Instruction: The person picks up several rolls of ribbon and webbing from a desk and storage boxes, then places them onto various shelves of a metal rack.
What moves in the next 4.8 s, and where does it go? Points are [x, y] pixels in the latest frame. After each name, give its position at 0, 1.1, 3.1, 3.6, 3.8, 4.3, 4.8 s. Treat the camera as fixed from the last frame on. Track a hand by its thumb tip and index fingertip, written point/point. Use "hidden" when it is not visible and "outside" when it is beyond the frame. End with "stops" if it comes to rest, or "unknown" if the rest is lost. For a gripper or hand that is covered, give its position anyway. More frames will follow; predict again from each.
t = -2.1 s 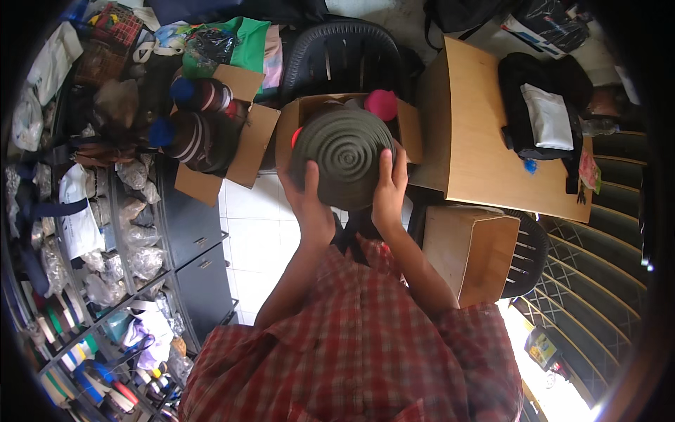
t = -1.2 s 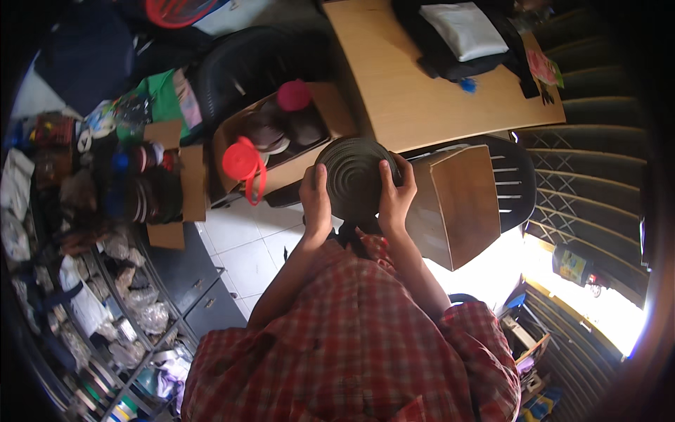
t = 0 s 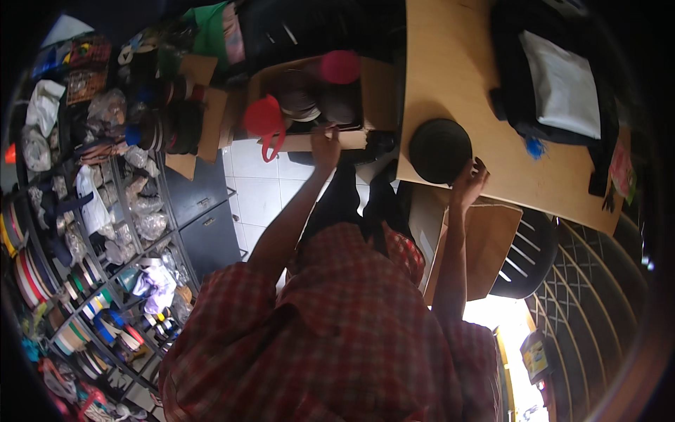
brown webbing roll: [296, 91] [303, 93] [207, 81] hidden hidden [110, 23] hidden
left hand: [335, 129]/[332, 124] [305, 97]/[291, 86] [136, 85]/[142, 15] unknown
right hand: [470, 160]/[478, 158] [372, 142]/[376, 137] [195, 26]/outside unknown

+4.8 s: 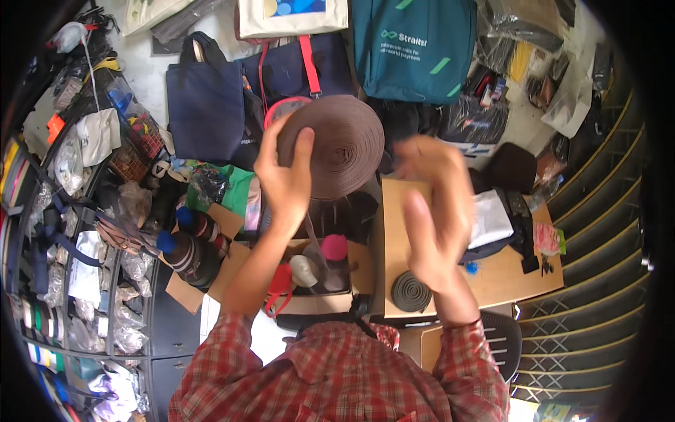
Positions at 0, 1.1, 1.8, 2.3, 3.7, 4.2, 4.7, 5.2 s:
brown webbing roll: [333, 148] [337, 128] [324, 141] [360, 132] [444, 225] [460, 248] [463, 248] [456, 262]
left hand: [298, 133]/[284, 119] [333, 81]/[328, 87] [310, 95]/[308, 101] [288, 103]/[301, 99] [443, 192]/[438, 196] [436, 224]/[442, 224] [456, 223]/[455, 226] [466, 235]/[462, 232]
right hand: [388, 199]/[406, 151] [389, 113]/[388, 109] [377, 134]/[378, 120] [406, 153]/[402, 138] [474, 228]/[474, 217] [482, 261]/[486, 248] [479, 262]/[473, 259] [486, 265]/[474, 258]

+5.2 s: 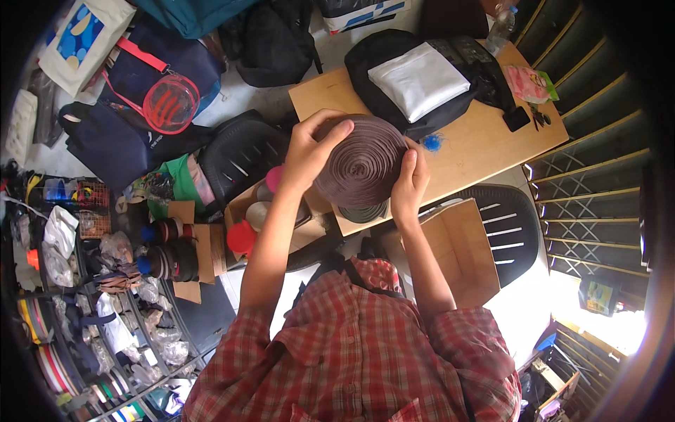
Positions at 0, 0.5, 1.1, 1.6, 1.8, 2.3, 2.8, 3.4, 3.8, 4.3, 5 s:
brown webbing roll: [360, 161] [351, 147] [348, 158] [376, 159] [363, 173] [358, 192] stops
dark gray-brown webbing roll: [292, 209] [292, 209] [292, 209] [292, 209] [292, 209] [292, 209] [292, 209] [292, 209] [292, 209] [299, 208] [263, 207]
left hand: [346, 124]/[349, 120] [302, 132]/[315, 130] [305, 162]/[314, 157] [338, 179]/[340, 179] [337, 197]/[337, 194] [343, 206]/[341, 202] [349, 211]/[344, 204] [347, 210]/[339, 202] [351, 206]/[342, 199] [298, 215]/[290, 218] [255, 218]/[255, 211]
right hand: [413, 148]/[396, 143] [412, 153]/[393, 158] [396, 168]/[397, 162] [400, 163]/[402, 164] [389, 169]/[392, 168] [387, 185]/[388, 182] [389, 196]/[392, 189] [389, 202]/[392, 192] [390, 201]/[396, 195] [388, 220]/[400, 214] [303, 225]/[310, 215]

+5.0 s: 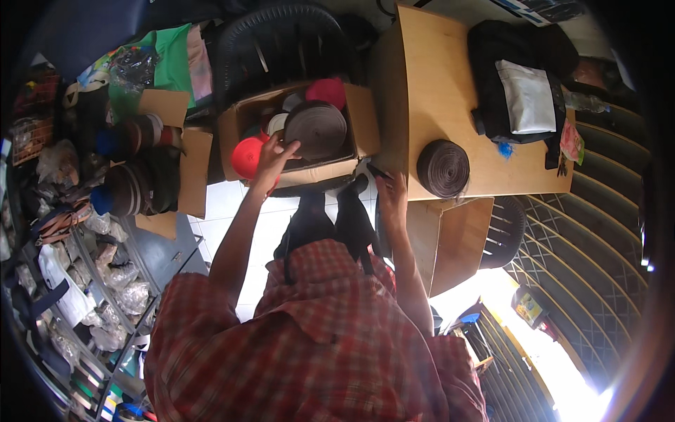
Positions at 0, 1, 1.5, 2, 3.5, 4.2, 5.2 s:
dark gray-brown webbing roll: [315, 131] [402, 100] [506, 115] [499, 125] [455, 121] [465, 122] [465, 122]
beige webbing roll: [277, 124] [277, 124] [277, 124] [277, 124] [277, 124] [288, 135] [320, 143]
left hand: [298, 143]/[294, 130] [381, 31]/[384, 9] [503, 45]/[479, 37] [487, 62]/[475, 51] [470, 107]/[462, 96] [283, 123]/[272, 111] [309, 141]/[300, 123]
right hand: [378, 179]/[386, 168] [438, 93]/[446, 42] [565, 133]/[551, 92] [556, 145]/[531, 119] [470, 145]/[466, 145] [413, 152]/[416, 145] [342, 160]/[351, 145]

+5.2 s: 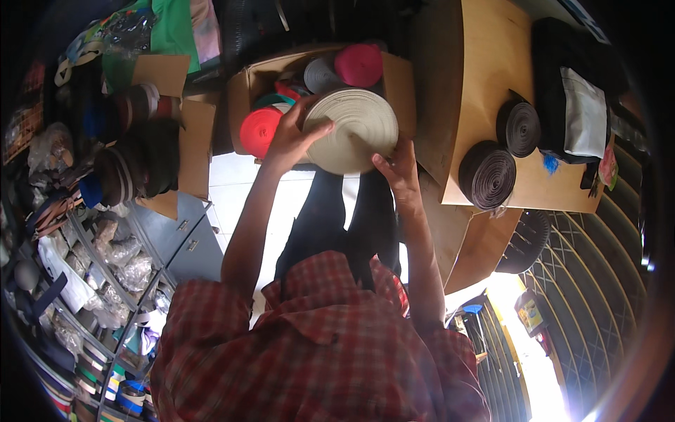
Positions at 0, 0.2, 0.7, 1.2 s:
beige webbing roll: [350, 131] [363, 131] [396, 159] [341, 277]
left hand: [335, 124]/[326, 99] [339, 120]/[332, 96] [337, 148]/[353, 134] [301, 270]/[296, 234]
right hand: [375, 153]/[387, 133] [378, 150]/[379, 128] [390, 185]/[404, 167] [390, 274]/[400, 233]

